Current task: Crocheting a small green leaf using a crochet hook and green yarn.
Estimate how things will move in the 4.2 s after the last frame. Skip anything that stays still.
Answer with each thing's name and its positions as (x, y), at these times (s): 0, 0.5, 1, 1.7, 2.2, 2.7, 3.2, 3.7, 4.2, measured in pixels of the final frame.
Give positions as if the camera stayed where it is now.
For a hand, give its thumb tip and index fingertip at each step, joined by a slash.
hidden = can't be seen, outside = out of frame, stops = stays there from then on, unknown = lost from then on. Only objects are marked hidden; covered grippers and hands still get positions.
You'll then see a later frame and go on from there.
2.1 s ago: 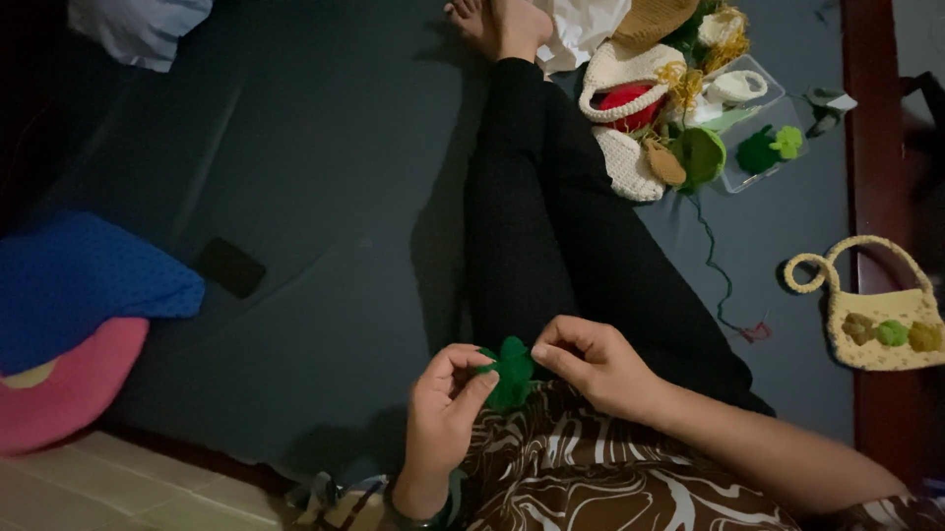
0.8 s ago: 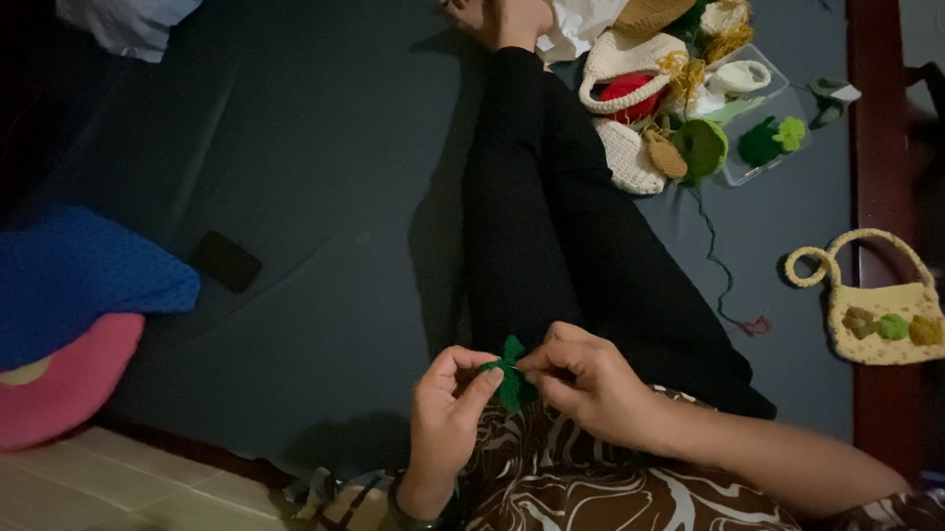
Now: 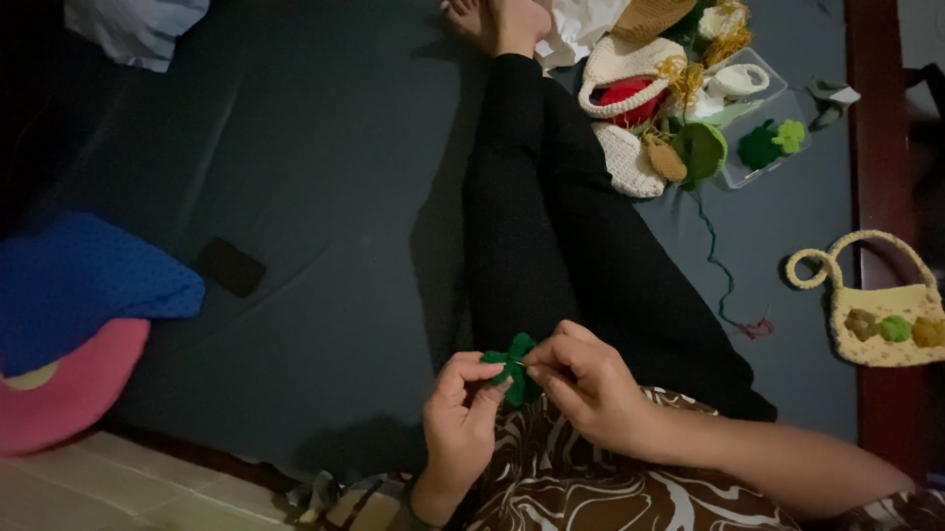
dark green crocheted leaf: (512, 369) (516, 370) (524, 383) (535, 381) (524, 372) (525, 372) (536, 376) (525, 369) (528, 392)
left hand: (504, 383)/(501, 375) (521, 391)/(516, 381) (517, 394)/(501, 389) (532, 407)/(528, 398) (526, 402)/(525, 401) (527, 408)/(525, 405) (528, 402)/(524, 403) (514, 389)/(516, 375) (512, 386)/(508, 368)
right hand: (539, 373)/(531, 372) (542, 370)/(538, 372) (547, 380)/(537, 380) (553, 384)/(545, 382) (543, 379)/(544, 383) (542, 382)/(541, 383) (546, 385)/(541, 387) (541, 378)/(542, 363) (541, 360)/(518, 356)

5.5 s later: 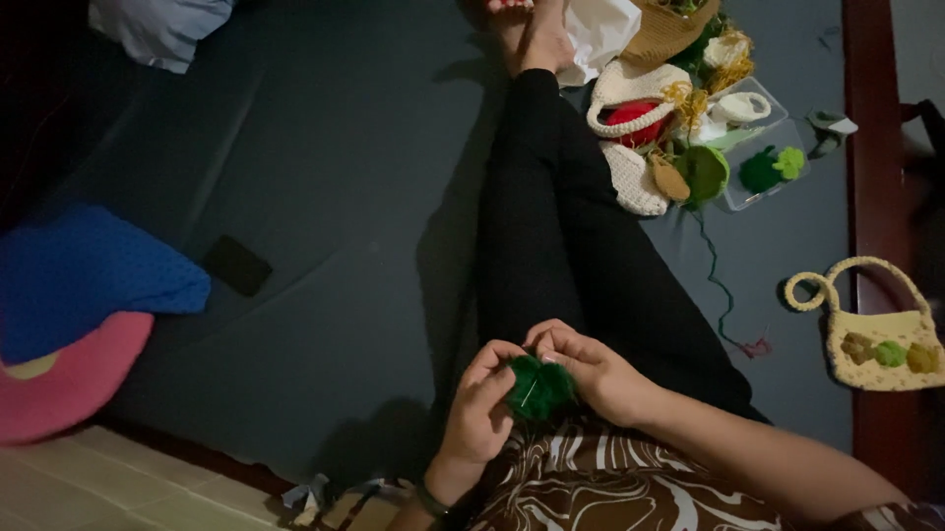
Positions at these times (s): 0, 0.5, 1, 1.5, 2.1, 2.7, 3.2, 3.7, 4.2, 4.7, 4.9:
dark green crocheted leaf: (539, 388) (537, 382) (537, 383) (555, 393) (559, 404) (562, 413) (555, 409) (515, 358) (496, 348) (518, 369) (522, 374)
thin metal yarn needle: (529, 392) (522, 393) (536, 352) hidden hidden hidden hidden hidden hidden (626, 323) (628, 346)
left hand: (510, 376)/(526, 360) (525, 373)/(521, 363) (521, 374)/(518, 363) (538, 389)/(539, 374) (545, 403)/(541, 392) (543, 417)/(531, 365) (546, 418)/(530, 366) (504, 390)/(509, 387) (489, 372)/(478, 362) (505, 376)/(501, 360) (504, 378)/(504, 363)
right hand: (544, 355)/(527, 347) (545, 360)/(542, 371) (556, 342)/(533, 345) (585, 298)/(579, 304) (597, 243)/(601, 248) (599, 250)/(602, 255) (599, 250)/(600, 256) (578, 293)/(578, 298) (558, 388)/(605, 395) (628, 322)/(622, 329) (633, 320)/(627, 330)

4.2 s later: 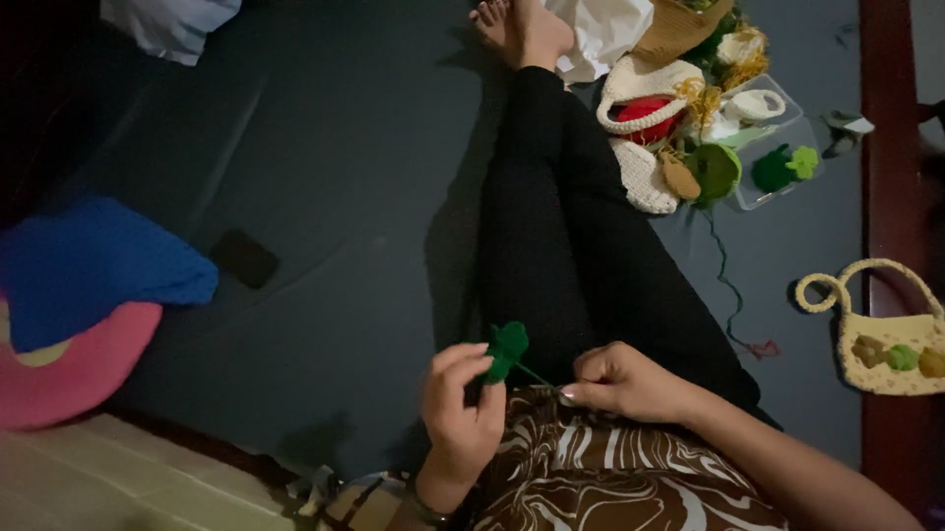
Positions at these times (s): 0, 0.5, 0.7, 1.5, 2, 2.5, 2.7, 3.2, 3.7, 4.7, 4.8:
dark green crocheted leaf: (506, 350) (527, 372) (532, 376) (536, 379) (535, 376) stops
thin metal yarn needle: hidden (639, 326) (641, 350) (576, 373) (536, 386) stops
left hand: (498, 374)/(488, 363) (514, 378)/(511, 362) (514, 380)/(514, 365) (513, 385)/(511, 375) (517, 391)/(513, 378) (519, 390)/(514, 380) (519, 389)/(515, 380) (520, 390)/(518, 383) (519, 393)/(517, 382) (523, 397)/(507, 377) (523, 398)/(503, 375)
right hand: (567, 390)/(615, 399) (641, 326)/(635, 332) (647, 324)/(640, 333) (621, 307)/(611, 297) (562, 402)/(547, 396) (556, 399)/(543, 399) (555, 398)/(543, 399) (555, 398)/(544, 398) (556, 400)/(545, 400) (551, 391)/(552, 395) (550, 391)/(549, 393)

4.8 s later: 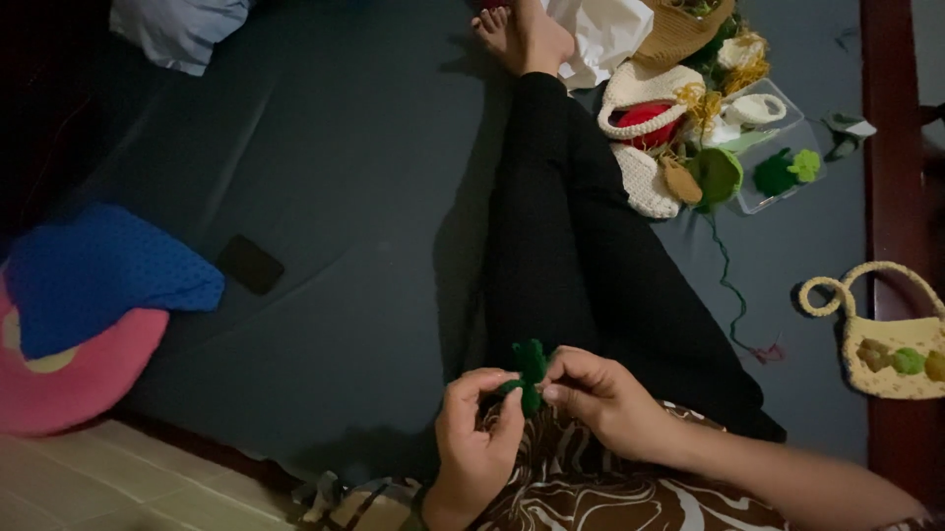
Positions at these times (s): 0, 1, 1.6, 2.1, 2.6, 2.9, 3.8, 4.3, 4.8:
dark green crocheted leaf: (529, 373) (524, 373) (528, 364) (539, 366) (532, 360) (527, 367) (559, 415) (551, 429) (555, 432)
thin metal yarn needle: (537, 388) (534, 387) hidden hidden (539, 391) (528, 389) (565, 374) hidden hidden
left hand: (519, 400)/(500, 377) (517, 397)/(500, 386) (529, 398)/(521, 398) (537, 408)/(528, 407) (535, 398)/(535, 390) (518, 398)/(508, 375) (536, 413)/(525, 349) (531, 420)/(521, 350) (535, 425)/(525, 355)
right hand: (548, 393)/(546, 396) (549, 398)/(539, 401) (550, 393)/(551, 400) (550, 395)/(549, 395) (547, 391)/(549, 373) (558, 373)/(557, 359) (575, 345)/(575, 356) (650, 208)/(650, 220) (650, 219)/(656, 226)

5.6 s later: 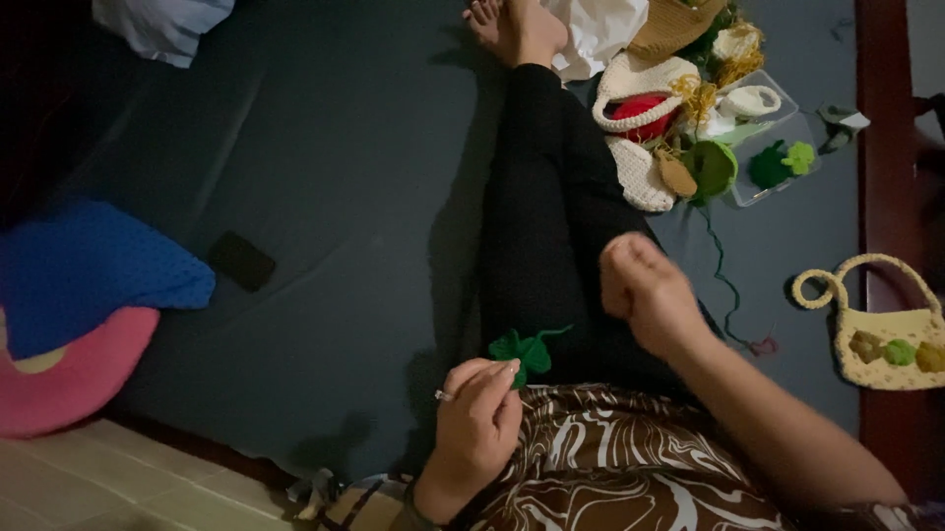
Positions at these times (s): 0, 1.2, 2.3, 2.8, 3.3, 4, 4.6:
dark green crocheted leaf: (521, 355) (519, 370) (514, 376) (516, 379) (521, 383) (510, 379) (512, 384)
left hand: (513, 386)/(509, 364) (519, 373)/(517, 366) (531, 386)/(521, 360) (533, 397)/(529, 361) (533, 402)/(528, 365) (524, 396)/(516, 366) (526, 401)/(522, 370)
right hand: (614, 253)/(608, 264) (550, 385)/(548, 371) (547, 389)/(557, 386) (557, 376)/(556, 365) (560, 366)/(562, 369) (583, 359)/(565, 349) (556, 386)/(544, 384)

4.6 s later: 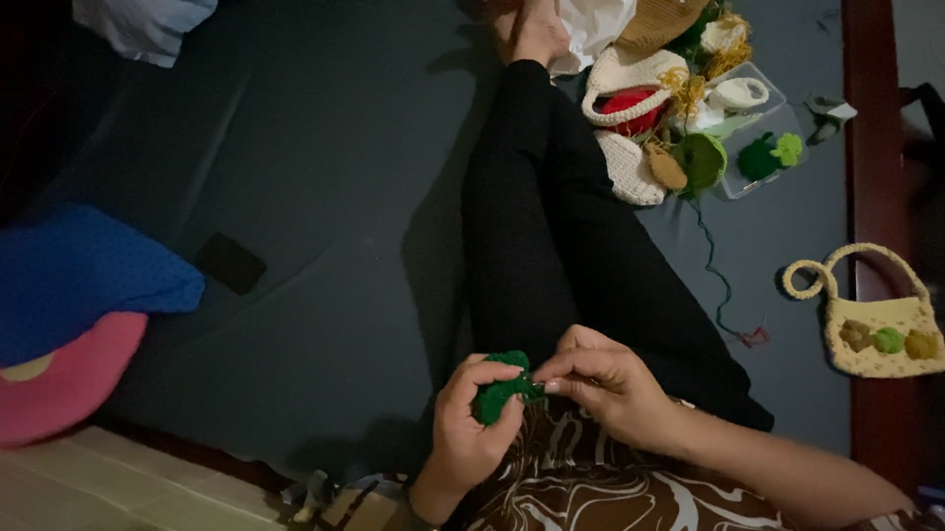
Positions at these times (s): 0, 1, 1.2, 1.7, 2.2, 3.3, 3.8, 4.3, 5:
left hand: (519, 403)/(516, 372) (521, 401)/(521, 368) (520, 399)/(520, 368) (522, 397)/(521, 364) (519, 399)/(520, 365) (517, 395)/(516, 358) (508, 406)/(512, 351) (535, 398)/(524, 359) (533, 406)/(526, 365)
right hand: (550, 387)/(537, 385) (551, 385)/(542, 386) (555, 384)/(543, 384) (557, 381)/(540, 384) (546, 383)/(541, 386) (553, 379)/(538, 367) (535, 398)/(519, 389) (667, 284)/(665, 281) (844, 191)/(835, 197)

